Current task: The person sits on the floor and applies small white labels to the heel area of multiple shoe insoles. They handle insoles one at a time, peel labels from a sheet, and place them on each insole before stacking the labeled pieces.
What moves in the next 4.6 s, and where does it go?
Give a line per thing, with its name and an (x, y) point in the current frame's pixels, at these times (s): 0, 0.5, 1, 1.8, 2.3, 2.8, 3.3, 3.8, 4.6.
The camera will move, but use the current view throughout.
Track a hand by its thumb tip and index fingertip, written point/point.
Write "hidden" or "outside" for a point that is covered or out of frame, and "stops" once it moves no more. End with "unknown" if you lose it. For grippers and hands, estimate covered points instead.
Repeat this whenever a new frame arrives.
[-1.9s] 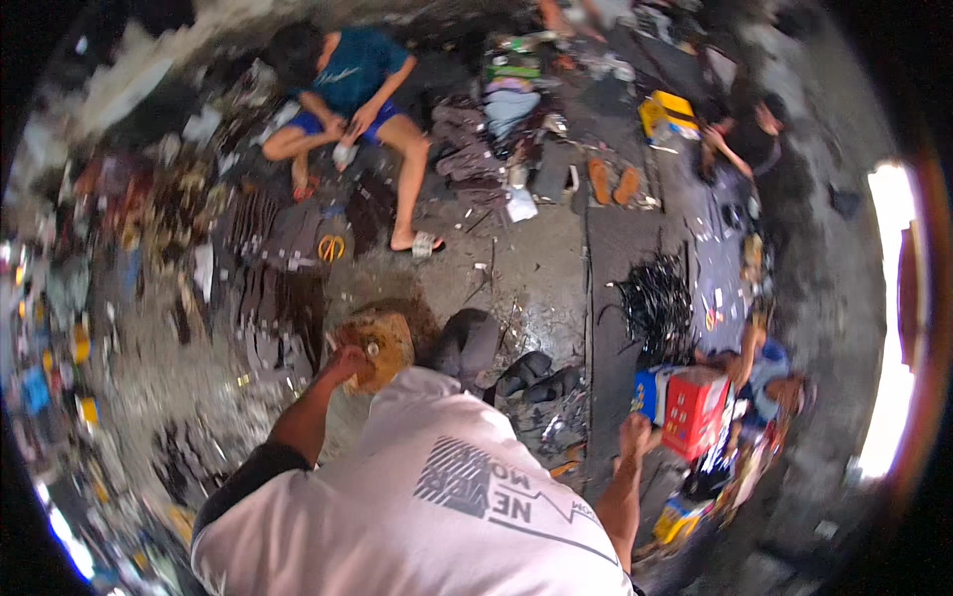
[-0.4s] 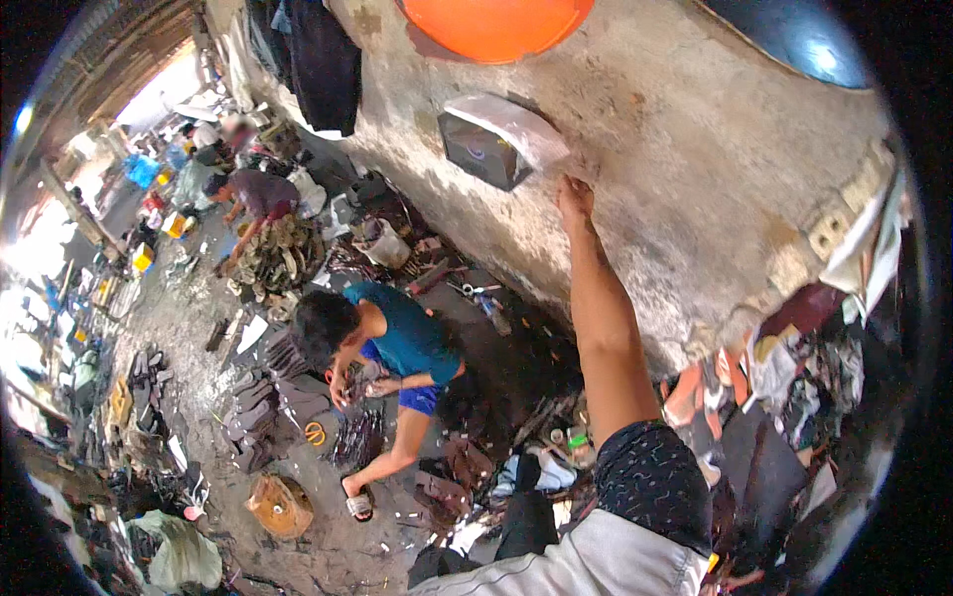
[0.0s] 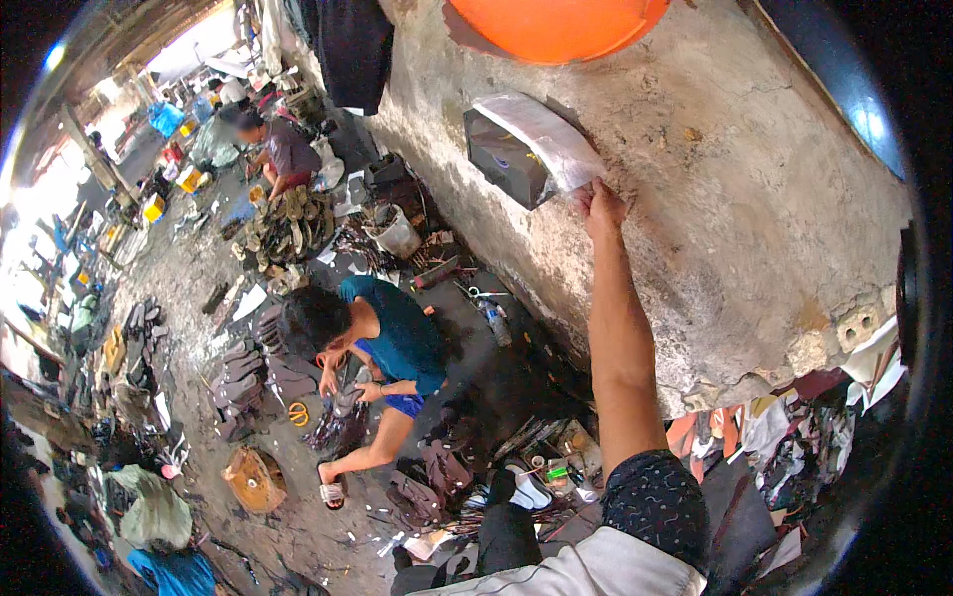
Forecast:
white label sheet: (542, 137) (535, 140) (534, 139) (603, 369) (338, 480) (147, 541) (98, 485) (86, 386) (59, 333)
left hand: (389, 486)/(390, 488) (397, 485)/(397, 486) (381, 500)/(383, 500) outside outside (169, 559)/(179, 554) (111, 488)/(116, 487) (93, 401)/(99, 401) (64, 357)/(67, 357)
right hand: (586, 177)/(582, 182) (584, 169)/(579, 174) (579, 163)/(575, 165) (611, 405)/(608, 409) (353, 456)/(366, 465) (170, 534)/(165, 530) (116, 460)/(125, 474) (106, 355)/(114, 348) (73, 314)/(75, 317)

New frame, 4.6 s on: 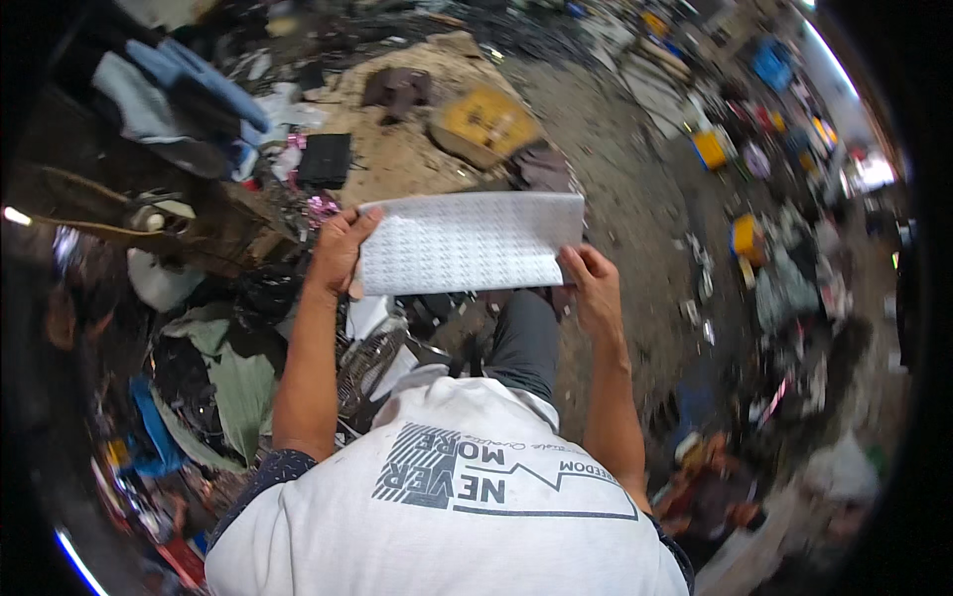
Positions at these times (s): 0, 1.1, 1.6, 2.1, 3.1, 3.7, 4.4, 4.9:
white label sheet: (469, 243) (327, 48) (321, 55) (337, 80) (385, 95) (372, 78) stops
brown insole: hidden hidden hidden hidden (416, 119) (406, 98) stops
labeled brown insoles: hidden (424, 76) (424, 76) (427, 103) hidden hidden hidden hidden
left hand: (385, 213)/(393, 213) (349, 47)/(358, 56) (341, 54)/(343, 63) (351, 81)/(350, 86) (395, 93)/(400, 102) (401, 80)/(401, 78) (408, 81)/(406, 78) (408, 83)/(407, 81)
right hand: (567, 247)/(557, 254) (375, 34)/(376, 41) (438, 57)/(437, 61) (424, 102)/(445, 97) (415, 110)/(433, 116) (407, 77)/(409, 78) (414, 79)/(416, 80) (413, 77)/(426, 71)

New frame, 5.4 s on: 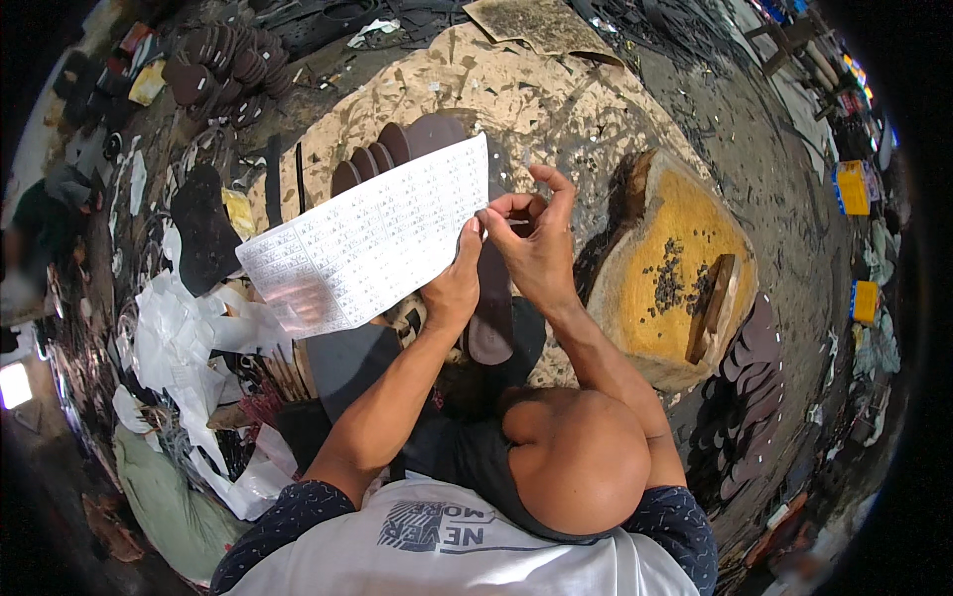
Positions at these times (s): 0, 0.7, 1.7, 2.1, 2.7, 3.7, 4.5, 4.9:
white label sheet: (368, 238) (438, 310) (438, 311) (439, 311) (437, 312) (438, 319) stops
brown insole: (491, 295) (491, 295) (491, 295) (491, 295) (491, 295) (489, 266) stops
small white label: hidden (474, 213) (479, 215) (481, 215) (478, 216) (488, 245) stops
left hand: (473, 223)/(465, 212) (511, 357)/(511, 337) (508, 355)/(507, 303) (507, 356)/(507, 303) (505, 355)/(505, 305) (499, 368)/(504, 349) stops
right hand: (490, 211)/(530, 172) (487, 204)/(505, 182) (486, 208)/(509, 189) (487, 209)/(510, 189) (496, 204)/(517, 177) (492, 210)/(506, 223) (495, 211)/(510, 221) (494, 214)/(512, 216)

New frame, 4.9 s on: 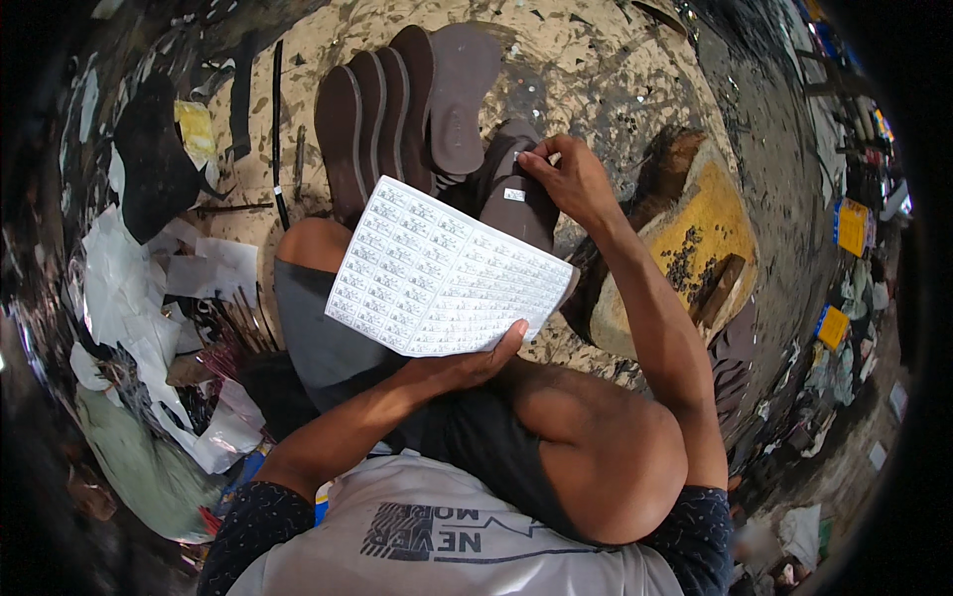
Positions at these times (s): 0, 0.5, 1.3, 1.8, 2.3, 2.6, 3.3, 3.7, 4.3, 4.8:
white label sheet: (442, 276) (455, 236) (345, 180) (355, 176) (360, 168) (384, 188) (391, 224) stops
brown insole: (518, 226) (519, 200) (613, 173) stops
small white label: (514, 194) (534, 167) (621, 127) stops
left hand: (509, 340)/(521, 321) (514, 308)/(519, 269) (447, 179)/(444, 151) (450, 194)/(454, 160) (411, 175)/(458, 153) (402, 175)/(481, 165) (432, 221)/(475, 200) (438, 227)/(476, 203) stops
right hand: (524, 156)/(541, 160) (549, 177)/(551, 152) (499, 186)/(502, 173) (510, 176)/(501, 179) (539, 163)/(527, 168) (523, 187)/(530, 176) (537, 150)/(532, 158) (528, 149)/(530, 161) stops

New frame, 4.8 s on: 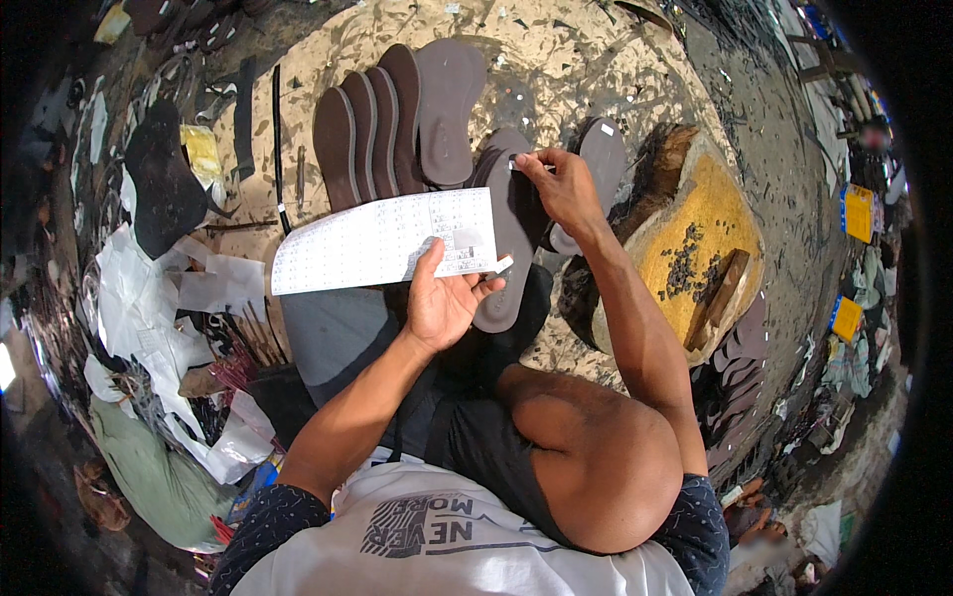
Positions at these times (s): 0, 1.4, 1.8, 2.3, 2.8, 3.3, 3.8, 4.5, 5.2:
white label sheet: (387, 240) (364, 202) (397, 218) (436, 238) (436, 236) (438, 237) (437, 238) (431, 239) (367, 192)
brown insole: (511, 238) (511, 238) (506, 255) (517, 229) (539, 275) (541, 277) (542, 276) (503, 205) (627, 191)
small white label: (515, 165) (500, 167) hidden hidden hidden hidden hidden (501, 169) (639, 136)
small white label: (503, 264) (470, 219) (532, 163) (499, 171) (501, 171) (504, 173) (504, 172) hidden hidden
left hand: (434, 239)/(469, 216) (379, 204)/(421, 170) (440, 238)/(463, 217) (499, 312)/(502, 293) (500, 308)/(503, 291) (502, 315)/(502, 291) (502, 317)/(503, 293) (488, 313)/(491, 295) (420, 182)/(425, 166)
right hand: (518, 157)/(526, 170) (505, 208)/(503, 192) (539, 170)/(536, 175) (507, 165)/(511, 180) (505, 165)/(511, 180) (508, 167)/(515, 179) (508, 166)/(516, 183) (526, 177)/(525, 168) (484, 203)/(482, 185)

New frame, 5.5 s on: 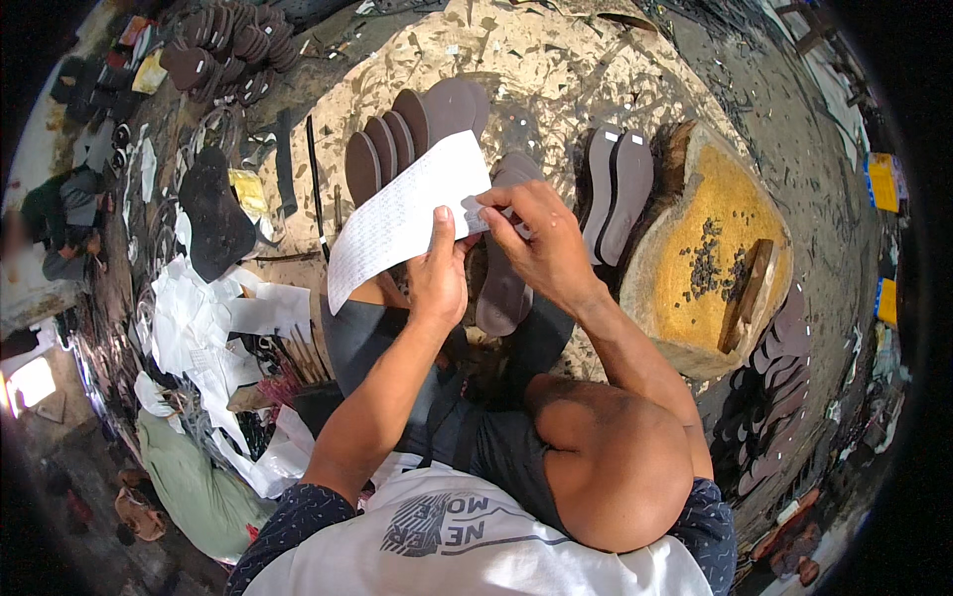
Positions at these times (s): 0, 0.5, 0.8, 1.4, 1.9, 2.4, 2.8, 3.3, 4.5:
white label sheet: (408, 212) (413, 211) (433, 195) (450, 183) (441, 194) (484, 275) (492, 310) (492, 328) (484, 178)
brown insole: (505, 273) (505, 273) (505, 273) (505, 273) (505, 273) (505, 273) (504, 245) (503, 260) (650, 200)
small white label: hidden hidden hidden hidden (475, 190) (497, 180) (499, 219) stops
left hand: (441, 209)/(446, 193) (463, 220)/(451, 202) (472, 213)/(460, 198) (467, 209)/(458, 192) (470, 211)/(460, 197) (531, 318)/(528, 300) (525, 345)/(523, 329) (518, 364)/(517, 348) (466, 191)/(474, 179)
right hand: (490, 218)/(489, 200) (481, 209)/(483, 201) (485, 199)/(486, 193) (490, 202)/(509, 153) (498, 199)/(516, 163) (514, 181)/(524, 153) (527, 176)/(538, 191) (518, 206)/(531, 209) (514, 197)/(515, 184)

